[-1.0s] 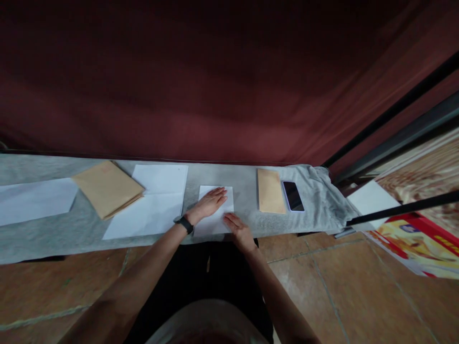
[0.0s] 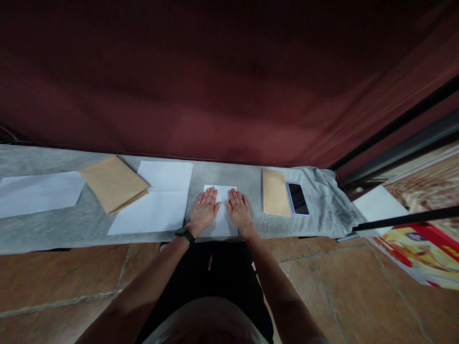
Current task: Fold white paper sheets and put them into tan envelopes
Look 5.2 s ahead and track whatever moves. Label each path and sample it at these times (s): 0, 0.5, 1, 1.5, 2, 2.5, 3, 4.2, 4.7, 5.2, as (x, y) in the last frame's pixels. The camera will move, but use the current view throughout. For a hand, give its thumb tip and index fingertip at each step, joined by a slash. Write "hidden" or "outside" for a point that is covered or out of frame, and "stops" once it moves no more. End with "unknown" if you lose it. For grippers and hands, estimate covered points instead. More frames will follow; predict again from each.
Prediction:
folded white paper sheet: (219, 209) (219, 209) (218, 206) (225, 203) (221, 202) stops
left hand: (219, 204)/(217, 191) (227, 235)/(231, 221) (210, 229)/(226, 224) (204, 213)/(211, 203) (223, 224)/(224, 209) (215, 223)/(215, 208) (210, 222)/(205, 207) (210, 202)/(204, 190) (221, 198)/(223, 188) (215, 197)/(212, 186)
right hand: (227, 204)/(229, 193) (229, 193)/(228, 186) (235, 192)/(233, 190) (244, 208)/(243, 208) (240, 210)/(239, 204) (222, 221)/(226, 207) (236, 221)/(244, 209) (236, 204)/(243, 195) (223, 197)/(225, 188) (229, 197)/(236, 188)

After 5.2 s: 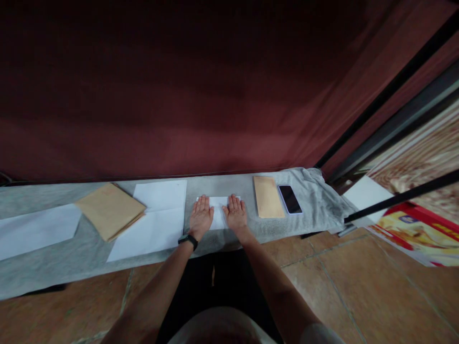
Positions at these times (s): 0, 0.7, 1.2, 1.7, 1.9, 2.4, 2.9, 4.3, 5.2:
left hand: (211, 209)/(207, 198) (206, 219)/(201, 206) (213, 229)/(210, 215) (207, 228)/(199, 217) (208, 229)/(201, 217) (215, 233)/(212, 219) (218, 224)/(218, 211) (213, 210)/(209, 199) (203, 217)/(202, 209)
right hand: (225, 207)/(230, 198) (234, 212)/(240, 202) (221, 229)/(226, 215) (233, 229)/(240, 216) (235, 228)/(241, 216) (227, 235)/(232, 221) (222, 222)/(222, 211) (224, 208)/(228, 198) (228, 216)/(230, 204)

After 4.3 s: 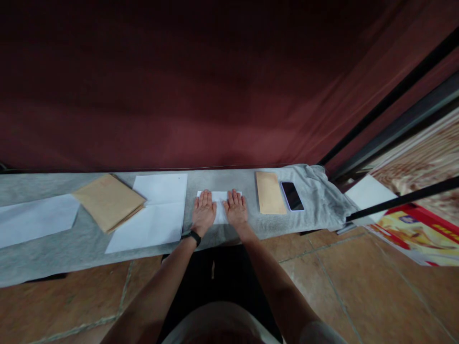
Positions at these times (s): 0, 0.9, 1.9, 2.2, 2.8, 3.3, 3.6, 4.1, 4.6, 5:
left hand: (214, 204)/(210, 193) (204, 211)/(203, 203) unknown
right hand: (225, 202)/(229, 193) (229, 211)/(232, 199) (243, 214)/(245, 207) (239, 215)/(239, 203) (226, 223)/(230, 209) (233, 222)/(238, 209) (233, 222)/(238, 209) (234, 221)/(238, 209) (218, 206)/(219, 196) (225, 204)/(230, 194)

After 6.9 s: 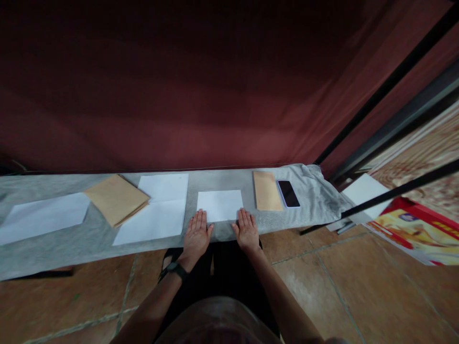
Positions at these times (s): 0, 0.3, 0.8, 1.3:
left hand: (212, 226)/(205, 213) (208, 225)/(202, 213) (218, 219)/(217, 207) (219, 210)/(220, 199)
right hand: (234, 225)/(239, 212) (238, 223)/(243, 212) (226, 221)/(228, 208) (226, 208)/(227, 199)

